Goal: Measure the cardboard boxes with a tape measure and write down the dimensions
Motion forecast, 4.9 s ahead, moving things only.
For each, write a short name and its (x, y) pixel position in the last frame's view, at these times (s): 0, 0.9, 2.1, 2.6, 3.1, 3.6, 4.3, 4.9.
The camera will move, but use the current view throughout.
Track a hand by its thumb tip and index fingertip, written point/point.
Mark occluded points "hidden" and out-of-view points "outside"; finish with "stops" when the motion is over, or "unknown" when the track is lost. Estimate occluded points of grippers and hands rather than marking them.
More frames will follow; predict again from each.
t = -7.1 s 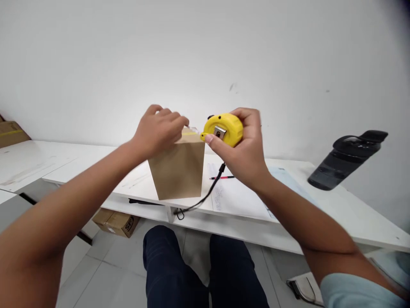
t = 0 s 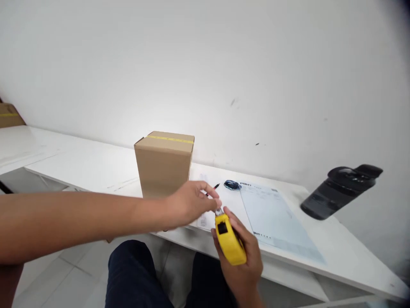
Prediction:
cardboard box with yellow tape: (164, 163) (143, 157) (167, 182) stops
yellow tape measure: (229, 239) (217, 239) (198, 234) (228, 254) (186, 207) (173, 186) (228, 162) (215, 161)
left hand: (224, 200)/(218, 200) (152, 133)/(149, 128) (174, 250)/(188, 219) (161, 155)/(164, 156) (156, 150)/(157, 154) (164, 153)/(160, 157) (164, 145)/(147, 154) (128, 181)/(108, 197)
right hand: (215, 233)/(231, 221) (217, 235)/(206, 226) (194, 237)/(185, 234) (206, 254)/(210, 235) (181, 211)/(191, 193) (172, 188)/(180, 175) (224, 165)/(222, 167) (217, 162)/(215, 165)

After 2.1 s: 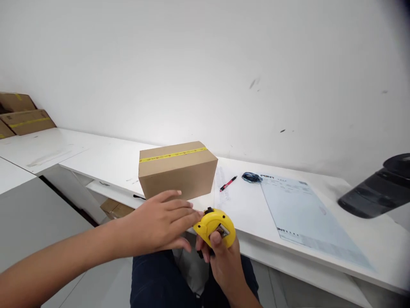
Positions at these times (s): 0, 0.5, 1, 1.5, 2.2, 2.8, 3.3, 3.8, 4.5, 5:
cardboard box with yellow tape: (177, 171) (177, 171) (177, 171) (177, 171) (177, 171) (177, 171) (177, 171) (177, 171) (185, 178) (183, 174)
yellow tape measure: (215, 228) (247, 249) (201, 199) (186, 178) (247, 152) (231, 151) (238, 148) (261, 232) (242, 262) (259, 267)
left hand: (191, 242)/(203, 212) (173, 147)/(176, 148) (168, 142)/(168, 146) (176, 145)/(172, 149) (175, 137)/(159, 146) (142, 174)/(125, 190) unknown
right hand: (210, 231)/(201, 226) (224, 247)/(227, 228) (196, 204)/(206, 186) (186, 180)/(193, 167) (243, 155)/(240, 157) (233, 153)/(231, 155) (243, 151)/(239, 155) (248, 236)/(251, 224) (243, 269)/(235, 276) (260, 268)/(252, 276)

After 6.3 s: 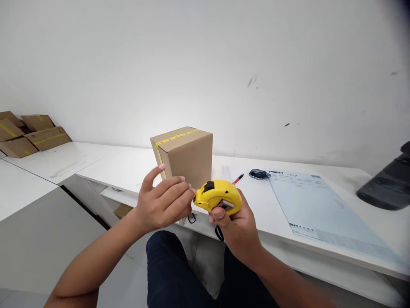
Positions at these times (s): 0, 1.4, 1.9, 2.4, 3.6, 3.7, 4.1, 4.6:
yellow tape measure: (218, 198) (193, 142) (193, 150) (214, 243) (235, 244) (237, 243) (239, 241) (238, 240)
red and black pen: (236, 181) (236, 181) (236, 181) (236, 181) (259, 189) stops
left hand: (186, 198)/(193, 197) (167, 137)/(164, 144) (162, 123)/(154, 127) (229, 294)/(210, 229) (237, 248)/(230, 214) (237, 248)/(231, 215) (240, 243)/(233, 217) (239, 242)/(233, 216)
right hand: (210, 209)/(214, 202) (183, 148)/(198, 148) (185, 160)/(198, 149) (227, 246)/(203, 249) (247, 179)/(239, 194) (242, 180)/(239, 195) (239, 186)/(251, 196) (240, 186)/(251, 196)

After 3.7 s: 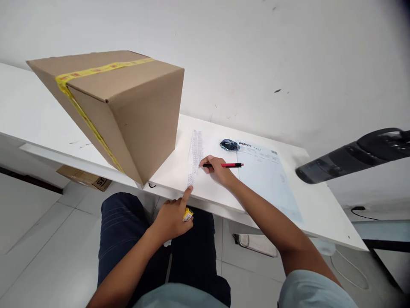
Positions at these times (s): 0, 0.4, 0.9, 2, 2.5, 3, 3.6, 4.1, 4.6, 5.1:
yellow tape measure: (188, 214) (191, 211) (190, 210) (190, 210) (190, 210) (190, 210) (189, 209) (190, 209) (190, 211) (169, 260)
red and black pen: (224, 165) (221, 165) (221, 165) (224, 163) (225, 162) (225, 163) (209, 157) (210, 173) stops
left hand: (187, 217)/(187, 187) (191, 212)/(189, 188) (190, 211)/(189, 188) (191, 210)/(189, 188) (191, 210)/(190, 188) (190, 210)/(189, 187) (190, 211)/(189, 187) (193, 212)/(191, 187) (192, 214)/(190, 188) (150, 243)/(174, 236)
right hand: (208, 154)/(200, 169) (202, 159)/(212, 171) (203, 160)/(212, 172) (206, 158)/(209, 170) (207, 159)/(210, 170) (208, 157)/(212, 169) (218, 157)/(218, 146) unknown

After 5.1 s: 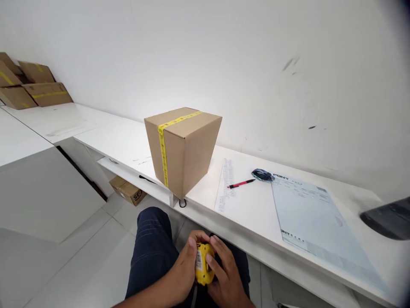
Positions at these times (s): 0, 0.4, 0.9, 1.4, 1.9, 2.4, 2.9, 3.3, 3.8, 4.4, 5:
yellow tape measure: (204, 263) (199, 263) (204, 214) (254, 145) (217, 125) (215, 125) (216, 126) (249, 101) (219, 105) (215, 105) (260, 88)
left hand: (192, 237)/(208, 243) (180, 252)/(195, 233) (181, 225)/(186, 207) (147, 109)/(145, 112) (156, 116)/(154, 120) (162, 119)/(154, 120) (160, 119)/(154, 119) (158, 97)/(160, 97) (164, 155)/(167, 144) (179, 140)/(190, 134) (168, 157)/(189, 157)
right hand: (201, 274)/(206, 256) (201, 295)/(198, 240) (197, 228)/(198, 211) (249, 154)/(272, 131) (209, 133)/(224, 108) (211, 134)/(222, 109) (209, 135)/(219, 113) (243, 104)/(248, 102) (226, 99)/(226, 104) (217, 101)/(218, 102) (262, 93)/(260, 97)

